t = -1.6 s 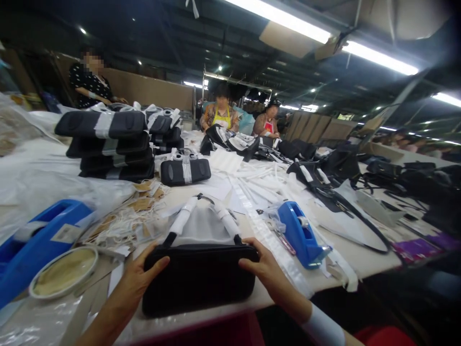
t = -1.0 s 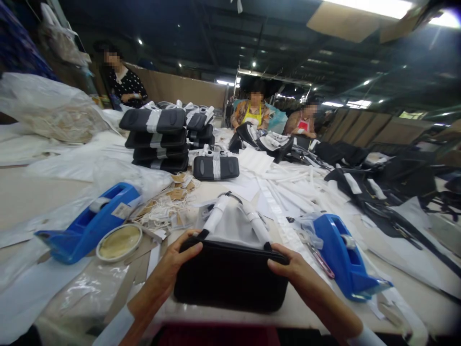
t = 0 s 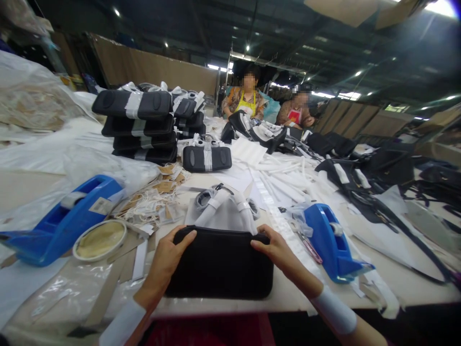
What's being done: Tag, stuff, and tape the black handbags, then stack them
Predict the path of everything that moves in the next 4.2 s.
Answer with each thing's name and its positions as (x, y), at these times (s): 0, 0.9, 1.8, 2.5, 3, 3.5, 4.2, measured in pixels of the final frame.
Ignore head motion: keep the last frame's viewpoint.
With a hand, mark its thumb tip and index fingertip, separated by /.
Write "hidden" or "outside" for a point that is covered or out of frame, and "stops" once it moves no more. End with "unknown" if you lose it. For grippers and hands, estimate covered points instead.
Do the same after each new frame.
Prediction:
black handbag with white-wrapped handles: (220, 255) (223, 248) (221, 249) (223, 247) stops
left hand: (195, 231)/(191, 229) (204, 226)/(209, 207) (209, 211)/(204, 206) (203, 205)/(199, 206) (202, 203)/(192, 200) (199, 195)/(195, 200) (212, 199)/(194, 186)
right hand: (252, 243)/(257, 241) (245, 238)/(248, 210) (241, 225)/(250, 205) (241, 219)/(242, 208) (242, 217)/(244, 209) (242, 207)/(242, 208) (246, 203)/(246, 204)

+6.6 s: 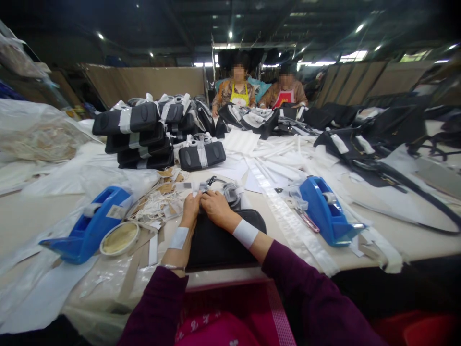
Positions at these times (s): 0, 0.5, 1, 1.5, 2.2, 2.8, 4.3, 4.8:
small clear plastic piece: hidden hidden hidden hidden hidden (183, 186) (182, 169) (189, 175)
right hand: (203, 204)/(200, 206) (246, 187)/(245, 184) (235, 194)/(239, 180) (234, 195)/(237, 178) (213, 223)/(206, 221) (209, 172)/(212, 179) (192, 177)/(193, 175) (188, 174)/(181, 172)

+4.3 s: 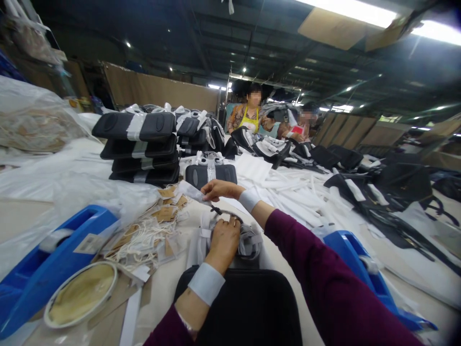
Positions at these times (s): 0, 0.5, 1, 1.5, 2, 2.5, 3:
black handbag with white-wrapped handles: (234, 296) (233, 291) (229, 292) (231, 281) (231, 281) (233, 273) (235, 275)
long translucent white strip: hidden hidden hidden (288, 250) (289, 250) (284, 242) (284, 239)
small clear plastic piece: (192, 191) (197, 198) (202, 204) stops
right hand: (205, 206)/(207, 204) (211, 212)/(200, 205) (352, 297)/(347, 299) (274, 207)/(276, 206) (273, 202)/(277, 201) (273, 198)/(277, 198) (272, 191)/(273, 192)

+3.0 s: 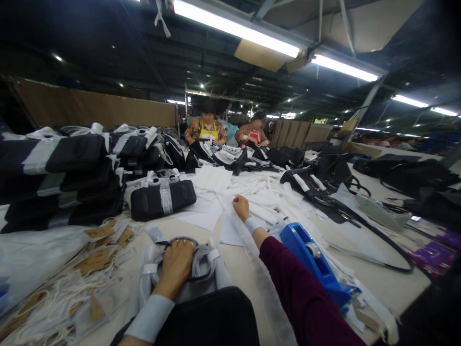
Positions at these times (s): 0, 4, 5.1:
black handbag with white-wrapped handles: (194, 312) (189, 333) outside
long translucent white strip: (249, 248) outside (162, 264)
left hand: (189, 249)/(190, 251) (167, 245)/(168, 248) (156, 243)/(162, 239)

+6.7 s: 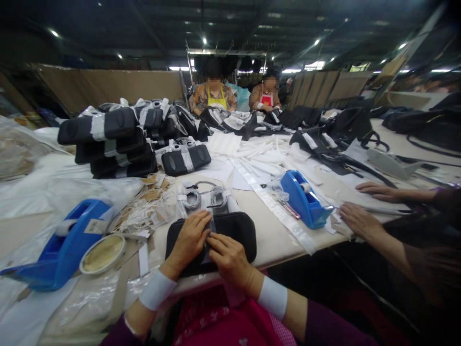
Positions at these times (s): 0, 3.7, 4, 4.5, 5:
white foam stick: hidden (264, 206) (257, 209) (258, 210) (255, 212)
right hand: (211, 251)/(209, 255) (274, 212)/(268, 206) (264, 211)/(256, 210) (264, 210)/(257, 212) (254, 211)/(250, 214)

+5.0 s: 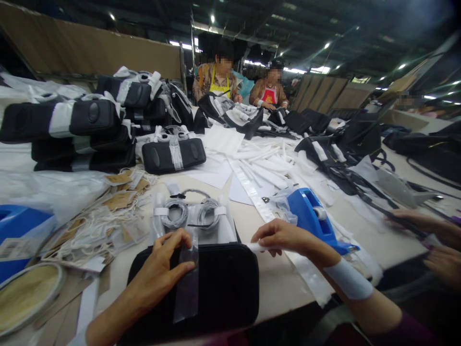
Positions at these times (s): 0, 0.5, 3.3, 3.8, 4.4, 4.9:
black handbag with white-wrapped handles: (194, 279) (192, 281) (183, 262) (194, 295) (195, 284) (196, 287)
long translucent white strip: (187, 284) (186, 285) (189, 265) (182, 297) (185, 295) (187, 297)
white foam stick: (258, 248) (265, 256) hidden (255, 255) hidden hidden
left hand: (190, 262)/(189, 250) (190, 262)/(189, 252) (184, 279)/(185, 260) (184, 274)/(187, 262) (189, 268)/(189, 260) (191, 269)/(194, 261)
right hand: (258, 247)/(250, 249) (275, 272)/(252, 245) unknown

